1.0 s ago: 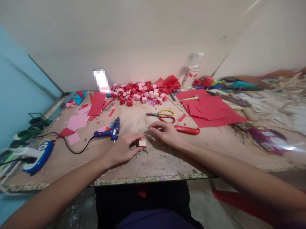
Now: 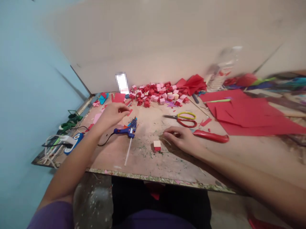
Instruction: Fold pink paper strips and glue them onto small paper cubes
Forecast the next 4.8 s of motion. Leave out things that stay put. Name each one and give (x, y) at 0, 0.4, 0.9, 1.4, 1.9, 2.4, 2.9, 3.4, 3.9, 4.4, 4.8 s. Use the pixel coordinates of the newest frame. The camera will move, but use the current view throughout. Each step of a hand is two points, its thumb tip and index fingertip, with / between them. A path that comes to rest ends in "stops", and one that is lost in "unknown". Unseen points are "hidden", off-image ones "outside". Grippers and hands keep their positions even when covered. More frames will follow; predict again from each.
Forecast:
blue marker pen: (131, 122) (129, 118) (126, 113) (167, 133) (173, 139) (184, 131) (177, 134) (174, 138) (172, 150) (169, 149) (168, 149)
translucent pen cap: hidden hidden hidden hidden (157, 139) (151, 132) (154, 132) (154, 132) (154, 132) hidden hidden
left hand: (130, 113)/(131, 115) (132, 124)/(130, 123) (128, 116)/(124, 115) (160, 139)/(157, 137) (160, 141)/(159, 142) (151, 133)/(147, 137) (161, 160)/(160, 139) (158, 151)/(159, 144) (151, 148)/(156, 143) (152, 147)/(155, 145) (152, 147)/(154, 147)
right hand: (164, 133)/(163, 137) (167, 134)/(164, 138) (167, 135)/(164, 139) (165, 139)/(158, 132) (163, 142)/(161, 138) (171, 130)/(171, 129) (166, 134)/(164, 130) (164, 137)/(162, 134) (161, 149)/(157, 146) (160, 149)/(157, 146) (159, 149)/(154, 146)

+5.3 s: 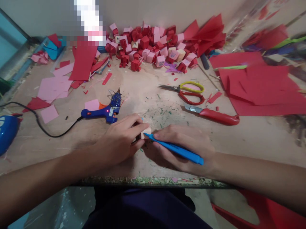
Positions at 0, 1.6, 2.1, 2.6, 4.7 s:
blue marker pen: (175, 149) (175, 147) (181, 147) (178, 146) (186, 150)
right hand: (155, 145)/(149, 144) (158, 141)/(154, 140) (160, 140)/(155, 141) (161, 141)/(156, 141) (163, 143)/(159, 146)

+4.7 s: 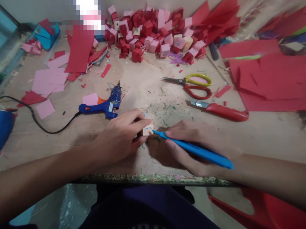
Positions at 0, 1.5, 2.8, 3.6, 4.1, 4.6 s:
blue marker pen: (193, 149) (182, 149) (182, 149) (182, 149) (183, 150) (185, 149)
right hand: (167, 141)/(163, 144) (161, 142)/(155, 138) (161, 143)/(156, 142) (161, 144)/(155, 142) (163, 143)/(156, 143) (164, 142)/(159, 140)

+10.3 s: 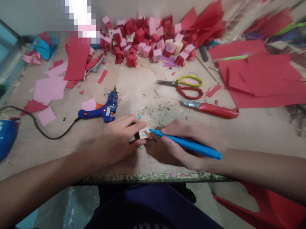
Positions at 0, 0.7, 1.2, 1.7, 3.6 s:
small red and cream paper cube: (144, 134) (158, 139) (158, 139) (158, 139) (143, 136)
blue marker pen: (186, 144) (180, 111) (186, 129) (181, 133) (163, 116)
left hand: (147, 138)/(147, 128) (138, 119)/(140, 116) (141, 111)/(132, 106) (142, 113)/(133, 109) unknown
right hand: (164, 137)/(160, 135) (168, 111)/(168, 110) (176, 133)/(173, 125) (172, 136)/(166, 129) (150, 143)/(143, 134)

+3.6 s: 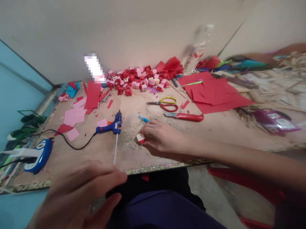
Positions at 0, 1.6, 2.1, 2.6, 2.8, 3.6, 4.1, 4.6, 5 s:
folded red paper: (218, 90) (218, 90) (220, 92) (236, 88) (293, 79) (148, 118) (151, 117) (145, 119) (146, 116)
blue hot glue gun: (112, 127) (112, 127) (112, 127) (112, 127) (112, 127) (112, 127) (112, 127) (114, 124) (101, 118)
right hand: (146, 142)/(141, 137) (200, 74)/(201, 72) (215, 96)/(215, 92) (233, 86)/(236, 82) (276, 72)/(272, 71) (146, 117)/(146, 116) (145, 125)/(144, 123) (144, 130)/(142, 124) (144, 123)/(142, 119)

